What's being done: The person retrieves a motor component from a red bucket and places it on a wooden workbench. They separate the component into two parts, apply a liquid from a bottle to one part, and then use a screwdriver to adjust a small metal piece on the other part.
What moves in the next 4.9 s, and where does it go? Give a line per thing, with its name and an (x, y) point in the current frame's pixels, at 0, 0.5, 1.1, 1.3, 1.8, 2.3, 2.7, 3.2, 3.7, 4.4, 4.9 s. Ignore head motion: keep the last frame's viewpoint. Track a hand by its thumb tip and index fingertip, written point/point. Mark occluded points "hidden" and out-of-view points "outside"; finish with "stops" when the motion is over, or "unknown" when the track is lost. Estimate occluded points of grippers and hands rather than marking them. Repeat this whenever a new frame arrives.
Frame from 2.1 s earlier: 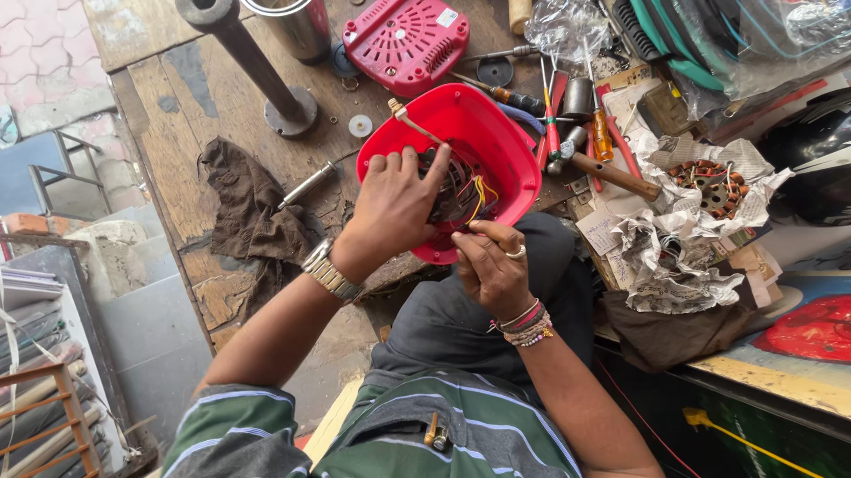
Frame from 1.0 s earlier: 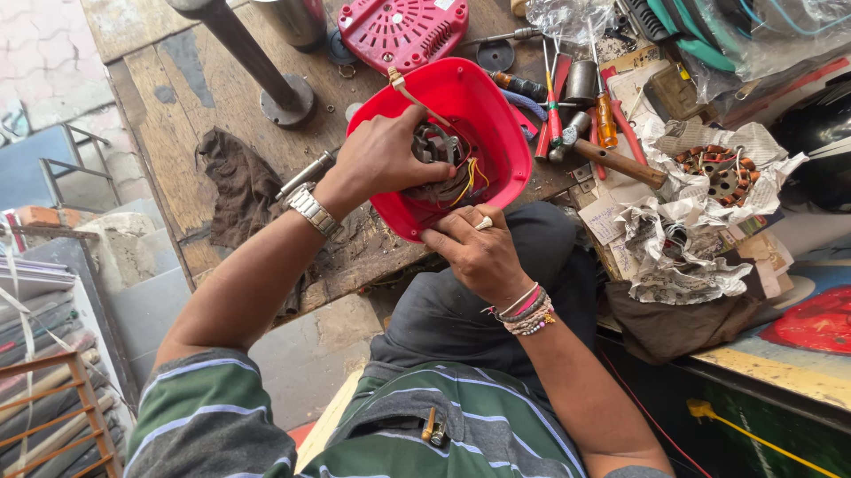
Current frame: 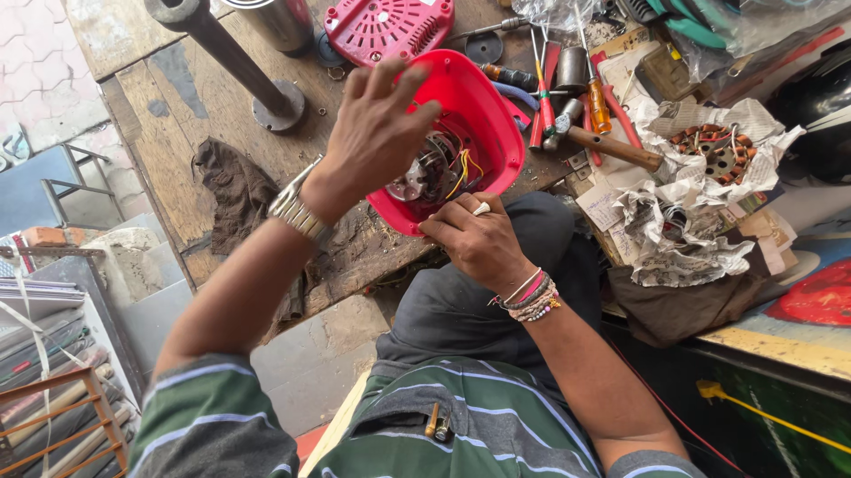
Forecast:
metal electric motor: (423, 170) (423, 170) (423, 170) (423, 170) (423, 170) (423, 170) (423, 170) (423, 170) (423, 170) (395, 175) (393, 157)
left hand: (427, 122)/(429, 111) (433, 93)/(420, 90) (438, 80)/(408, 87) (444, 97)/(422, 95) (464, 140)/(456, 139) (462, 157)/(469, 137) (463, 137)/(456, 135) (463, 128)/(451, 117) (449, 133)/(450, 109) (463, 85)/(445, 74) (447, 87)/(444, 70)
right hand: (431, 237)/(422, 228) (431, 234)/(425, 223) (432, 237)/(426, 226) (431, 239)/(426, 228) (433, 240)/(424, 228) (424, 245)/(422, 232) (424, 243)/(422, 230) (428, 241)/(426, 228) (506, 164)/(509, 153) (406, 198)/(406, 140) (405, 184)/(395, 123)

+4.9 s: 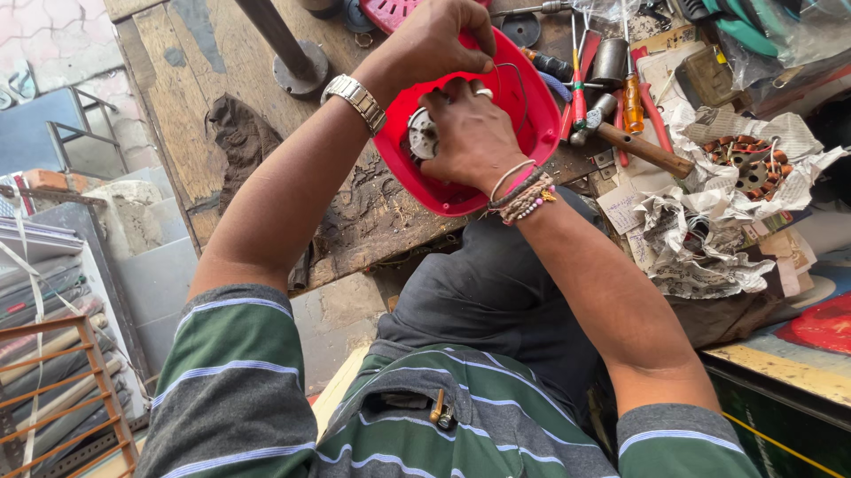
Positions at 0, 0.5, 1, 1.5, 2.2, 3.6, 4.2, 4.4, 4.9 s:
red plastic mixer housing: (465, 119) (455, 126) (468, 125) (469, 125) (475, 126) (482, 124) (478, 122) (459, 127) (437, 97)
metal electric motor: (433, 133) (464, 112) (488, 102) (503, 100) (529, 140) (556, 57) (667, 83) (648, 100) (566, 138)
left hand: (487, 69)/(485, 50) (488, 34)/(484, 40) (464, 9)/(482, 9) (467, 55)/(479, 40) (492, 87)/(480, 79) (487, 71)/(491, 54) (421, 109)/(399, 35) (387, 98)/(383, 70) (413, 88)/(415, 95)
right hand: (431, 165)/(428, 101) (448, 135)/(486, 72) (509, 106)/(537, 43) (560, 75)/(553, 57) (570, 150)/(554, 81) (662, 45)/outside (678, 69)/(732, 19) (654, 93)/(708, 51) (541, 143)/(598, 118)

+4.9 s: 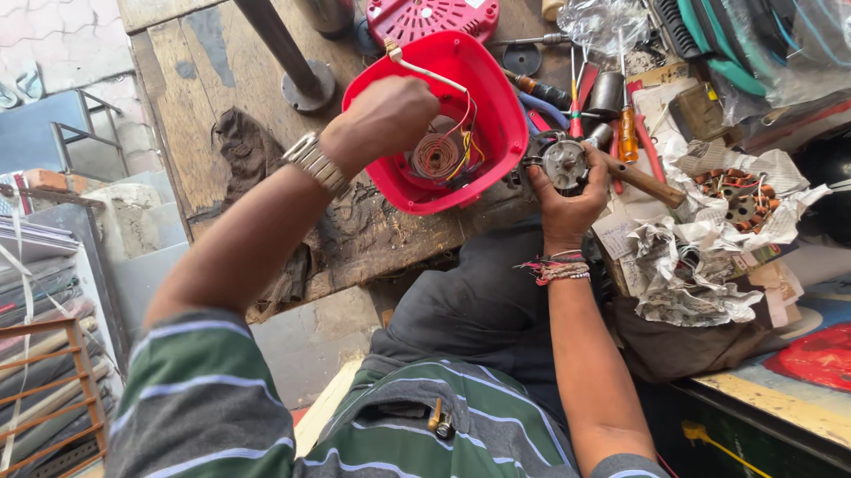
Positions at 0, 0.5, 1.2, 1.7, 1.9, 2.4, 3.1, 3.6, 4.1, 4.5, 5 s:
red plastic mixer housing: (437, 123) (437, 123) (437, 123) (437, 123) (437, 123) (435, 127) (454, 125) (429, 58) (325, 96) (247, 125) (241, 109)
metal electric motor: (556, 165) (554, 167) (552, 167) (557, 168) (556, 172) (559, 167) (563, 168) (559, 170) (556, 169) (550, 161) (476, 146)
left hand: (413, 115)/(414, 121) (416, 109)/(413, 112) (490, 84)/(482, 76) (545, 53)/(548, 50) (503, 35)/(505, 22) (387, 161)/(379, 147) (380, 130)/(378, 102) (346, 30)/(347, 29) unknown
right hand: (532, 169)/(584, 148) (528, 171)/(578, 149) (530, 171)/(578, 151) (535, 169)/(581, 151) (534, 171)/(580, 152) (537, 170)/(578, 152) (535, 171)/(581, 152) (537, 170)/(581, 152) (538, 169)/(579, 152) (532, 164)/(572, 144) (483, 140)/(504, 133)

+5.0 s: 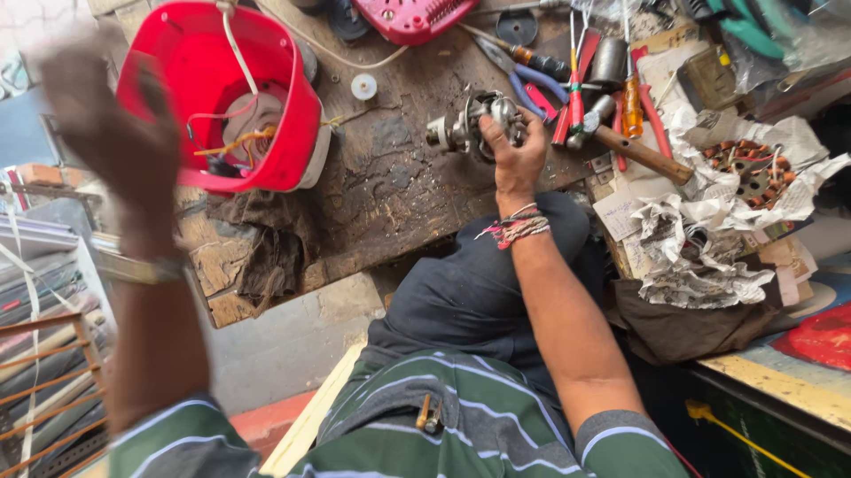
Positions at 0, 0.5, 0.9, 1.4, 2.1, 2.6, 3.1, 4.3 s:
metal electric motor: (479, 127) (460, 122) (455, 109) (457, 115) (456, 114) (455, 111) (455, 113) (453, 130)
left hand: (165, 85)/(148, 60) (469, 169)/(439, 109) (452, 160)/(408, 108) (463, 153)/(408, 99) (460, 153)/(409, 103) (460, 153)/(406, 104) (456, 154)/(404, 104) (450, 165)/(416, 108)
right hand: (486, 121)/(510, 111) (499, 128)/(484, 144) (510, 131)/(502, 136) (471, 145)/(471, 153) (468, 143)/(466, 144) (466, 144)/(465, 146) (466, 147)/(465, 148) (499, 121)/(498, 120)

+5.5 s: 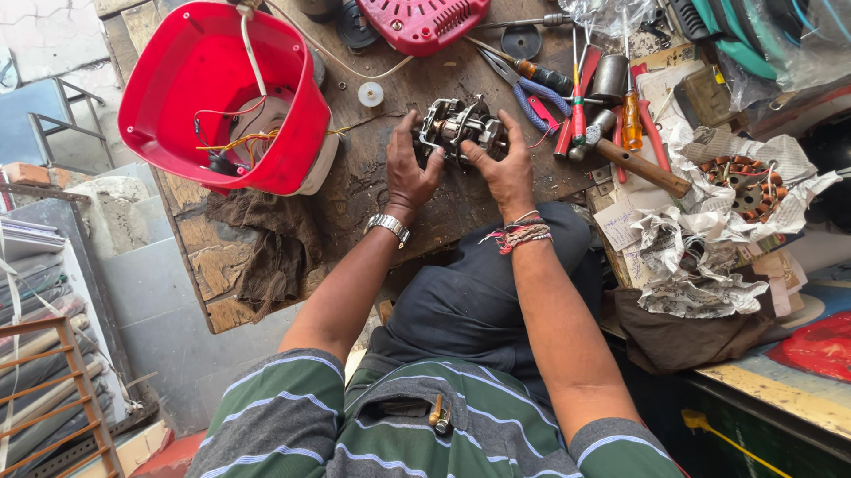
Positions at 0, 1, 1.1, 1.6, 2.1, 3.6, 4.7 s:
metal electric motor: (460, 130) (471, 129) (470, 130) (468, 132) (461, 131) (471, 118) (482, 125)
metal motor end bracket: hidden hidden hidden hidden (436, 126) (461, 79) (407, 108)
left hand: (439, 151)/(414, 109) (447, 146)/(459, 112) (447, 146)/(459, 112) (446, 141)/(456, 113) (439, 145)/(450, 97) (468, 97)/(471, 55) (401, 105)/(403, 103)
right hand: (464, 147)/(500, 113) (464, 147)/(499, 117) (464, 148)/(499, 119) (465, 145)/(498, 119) (449, 161)/(502, 106) (466, 145)/(489, 100) (490, 140)/(489, 112)

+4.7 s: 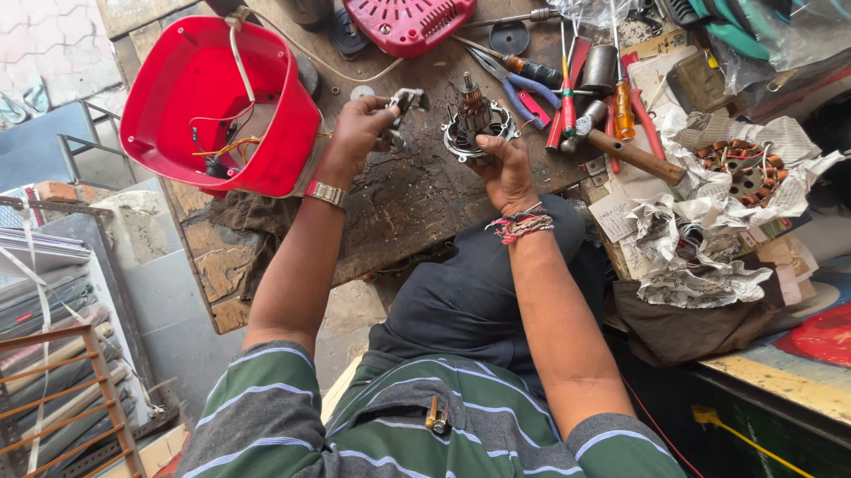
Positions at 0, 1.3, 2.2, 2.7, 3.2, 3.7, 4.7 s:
metal electric motor: (476, 125) (474, 124) (473, 116) (470, 123) (467, 127) (473, 116) (453, 104)
left hand: (396, 110)/(398, 108) (480, 122)/(468, 55) (475, 117)/(447, 57) (467, 115)/(441, 67) (468, 115)/(444, 64) (472, 105)/(449, 56) (447, 89)/(413, 65)
right hand: (484, 139)/(483, 112) (482, 137)/(490, 104) (478, 136)/(496, 98) (483, 129)/(485, 105) (506, 114)/(471, 117) (493, 119)/(484, 104) (514, 118)/(479, 128)

